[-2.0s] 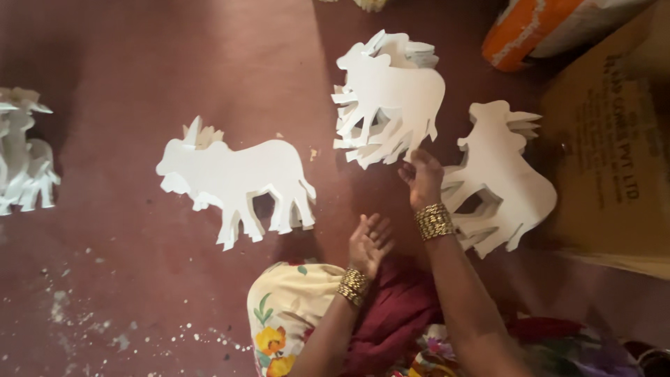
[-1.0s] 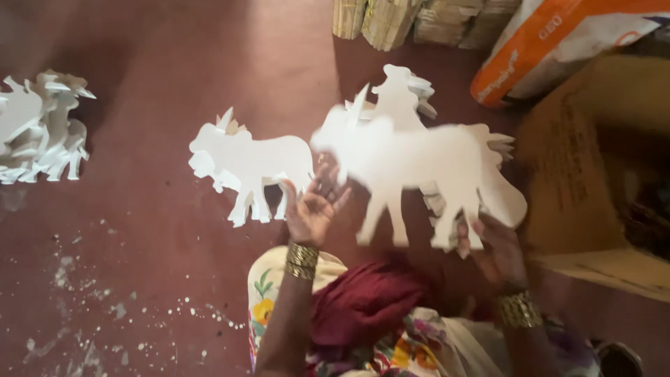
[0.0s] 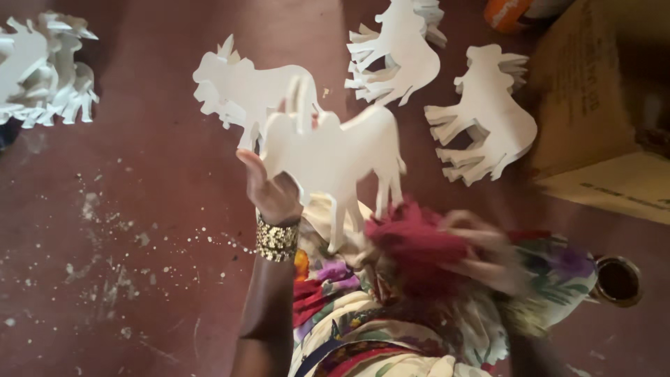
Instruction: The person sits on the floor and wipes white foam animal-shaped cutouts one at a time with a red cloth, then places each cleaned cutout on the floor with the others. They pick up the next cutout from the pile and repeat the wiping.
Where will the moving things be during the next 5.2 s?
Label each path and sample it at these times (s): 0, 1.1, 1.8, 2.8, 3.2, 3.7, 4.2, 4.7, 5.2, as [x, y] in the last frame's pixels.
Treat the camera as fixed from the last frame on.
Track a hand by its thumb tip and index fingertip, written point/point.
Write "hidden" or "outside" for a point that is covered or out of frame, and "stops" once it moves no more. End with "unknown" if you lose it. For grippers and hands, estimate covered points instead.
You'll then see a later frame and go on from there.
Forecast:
white foam bull cutout: [335, 152] [364, 190] [339, 172] [370, 199] [361, 180] [345, 176] [328, 154] [377, 207] [376, 199]
dark red cloth: [417, 247] [424, 218] [570, 219] [408, 233] [397, 216] [425, 207] [418, 231] [492, 227] [567, 236]
left hand: [236, 154]/[285, 113] [310, 162]/[360, 152] [237, 186]/[306, 154] [351, 162]/[371, 150] [344, 151]/[363, 130] [256, 136]/[314, 106] [234, 129]/[288, 91] [326, 189]/[372, 151] [394, 249]/[380, 166]
right hand: [456, 269]/[451, 245] [391, 217]/[401, 202] [591, 243]/[630, 210] [366, 266]/[362, 252] [374, 222]/[377, 198] [426, 211]/[436, 189] [400, 271]/[391, 252] [538, 238]/[528, 205] [582, 247]/[620, 226]

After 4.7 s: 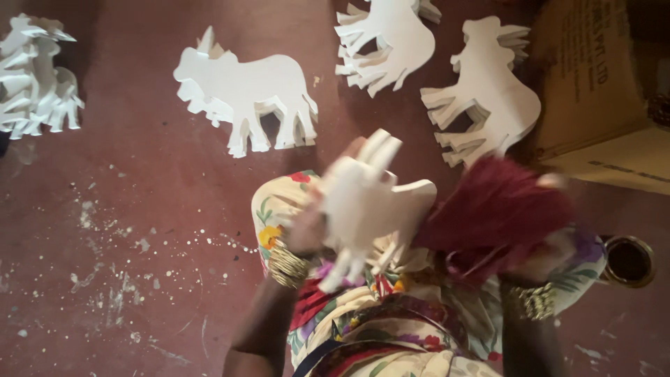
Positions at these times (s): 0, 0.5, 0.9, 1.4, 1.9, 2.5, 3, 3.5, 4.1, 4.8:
white foam bull cutout: [372, 204] [367, 199] [414, 214] [406, 202] [397, 240] [392, 228] [384, 230] [385, 214] [370, 200] [346, 212]
dark red cloth: [494, 218] [575, 223] [431, 231] [437, 258] [437, 205] [416, 211] [400, 206] [404, 254] [404, 231] [420, 197]
left hand: [313, 193]/[363, 145] [388, 253]/[370, 163] [418, 269]/[406, 179] [403, 227]/[396, 169] [404, 237]/[411, 183] [349, 162]/[333, 121] [382, 161]/[378, 114] [400, 179]/[391, 143] [357, 152]/[384, 148] [322, 159]/[363, 138]
right hand: [544, 230]/[531, 194] [591, 235]/[632, 211] [436, 240]/[420, 194] [440, 275]/[444, 235] [456, 209]/[440, 173] [396, 225]/[384, 209] [403, 212]/[393, 172] [374, 319]/[370, 268] [356, 253]/[352, 244] [384, 206]/[385, 189]

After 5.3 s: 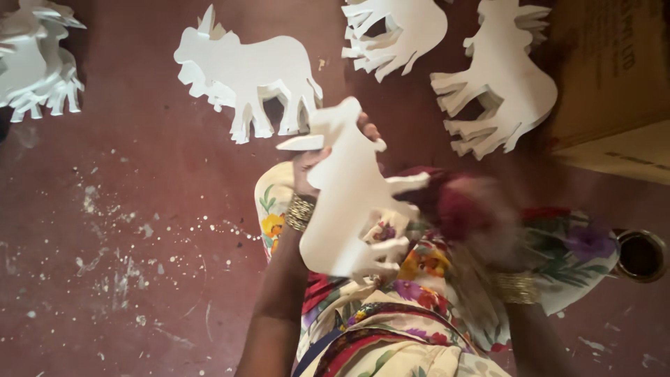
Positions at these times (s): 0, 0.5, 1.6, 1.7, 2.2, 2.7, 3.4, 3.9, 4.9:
white foam bull cutout: [345, 199] [367, 237] [360, 207] [342, 203] [336, 187] [313, 162] [273, 130] [502, 58] [511, 76]
dark red cloth: [455, 204] [430, 203] [423, 186] [410, 189] [391, 184] [397, 199] [392, 198] stops
left hand: [325, 156]/[360, 121] [394, 223]/[409, 179] [386, 197]/[388, 172] [360, 177]/[367, 159] [330, 171]/[345, 168] [303, 163]/[306, 159] [257, 164]/[258, 155] [426, 69]/[428, 52] [455, 84]/[441, 83]
right hand: [456, 211]/[457, 190] [433, 210]/[429, 175] [398, 189]/[409, 156] [362, 214]/[354, 197] [343, 185]/[340, 168] [373, 260]/[359, 247] [366, 248]/[368, 201] [510, 137]/[531, 121] [512, 135]/[523, 132]

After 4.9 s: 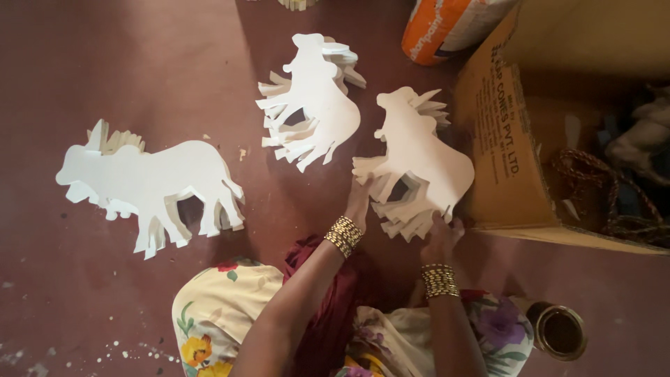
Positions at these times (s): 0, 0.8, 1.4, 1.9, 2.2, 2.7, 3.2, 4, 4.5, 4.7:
white foam bull cutout: [424, 157] [424, 150] [421, 142] stops
white foam bull cutout: [320, 96] [320, 96] [320, 96] [307, 77] [269, 53] [228, 166] [279, 206] [329, 294] [317, 250] [344, 267]
dark red cloth: [325, 298] [325, 298] [325, 298] [325, 298] [325, 298] [320, 298] [350, 295] [363, 292] [389, 295] [391, 334]
left hand: [375, 167]/[364, 162] [368, 158]/[362, 161] [351, 144]/[330, 120] [328, 112]/[300, 86] [267, 90]/[261, 71] [180, 226]/[214, 201] [196, 263]/[248, 239] [301, 351]/[305, 309] [227, 309]/[253, 289] [232, 277]/[257, 265]
right hand: [435, 208]/[446, 202] [427, 204]/[424, 200] [413, 206]/[457, 200] [387, 206]/[408, 191] [384, 204]/[401, 188] [350, 273]/[346, 266] [379, 325]/[379, 284] [359, 276]/[357, 257] [403, 264]/[397, 241] [380, 305]/[380, 273]

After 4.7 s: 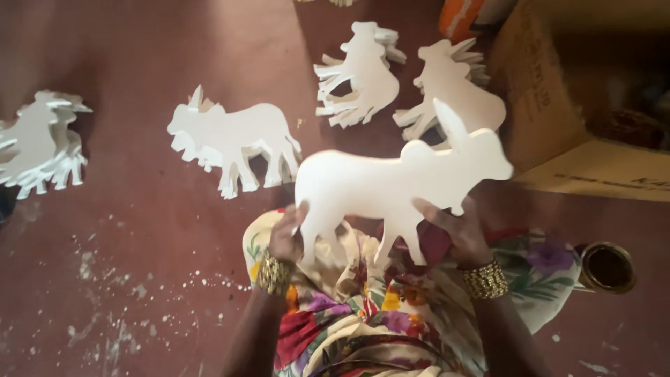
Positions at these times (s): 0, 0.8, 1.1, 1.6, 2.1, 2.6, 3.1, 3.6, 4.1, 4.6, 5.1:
white foam bull cutout: [393, 186] [334, 211] [345, 214] [327, 191] [316, 222] [338, 257] [336, 251] [356, 252] [368, 226] [394, 201] [391, 209]
dark red cloth: [434, 241] [383, 227] [381, 196] [387, 221] [453, 211] [411, 252] [382, 231] [402, 239] [392, 235] [392, 233] [391, 248]
left hand: [300, 200]/[318, 196] [301, 225]/[321, 190] [319, 239]/[345, 190] [283, 221]/[280, 203] [265, 245]/[279, 223] [295, 266]/[297, 252] [318, 289]/[345, 238] [349, 289]/[358, 212] [386, 269]/[356, 198] [385, 220]/[380, 182] [403, 242]/[379, 187]
right hand: [424, 215]/[424, 192] [370, 229]/[373, 199] [365, 198]/[379, 165] [338, 241]/[328, 239] [451, 222]/[470, 184] [397, 268]/[398, 238] [359, 236]/[362, 209] [361, 256]/[355, 231] [390, 212]/[390, 191] [378, 250]/[369, 228] [381, 261]/[380, 243]

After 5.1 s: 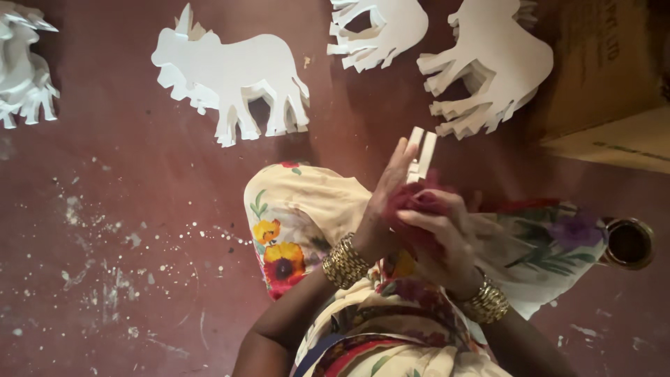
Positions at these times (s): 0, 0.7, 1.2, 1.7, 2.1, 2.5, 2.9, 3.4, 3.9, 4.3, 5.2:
white foam bull cutout: [419, 170] [382, 177] [394, 179] [351, 166] [385, 137] [300, 69] [239, 80] stops
white foam bull cutout: [398, 16] [398, 16] [398, 16] [398, 16] [398, 16] [398, 16] [398, 16] [398, 16] [398, 16] [396, 1] [374, 131]
dark red cloth: [419, 215] [418, 205] [481, 164] [382, 173] [382, 173] [382, 173] [382, 173] [382, 173] [382, 173] [382, 173] hidden
left hand: [430, 207]/[406, 144] [382, 194]/[379, 147] [391, 209]/[392, 184] [307, 189]/[304, 170] [296, 147]/[328, 129] [306, 154]/[336, 147] [297, 146]/[330, 132] [297, 148]/[324, 140] [325, 139]/[347, 134] [330, 143]/[349, 137] [299, 156]/[314, 128]
right hand: [403, 227]/[407, 208] [419, 196]/[431, 167] [501, 138]/[506, 113] [417, 192]/[418, 171] [449, 191]/[440, 175] [355, 122]/[351, 121] [292, 104]/[294, 96] [294, 114]/[313, 92] [397, 50]/[395, 54] [398, 38]/[400, 42] [443, 142]/[432, 128]

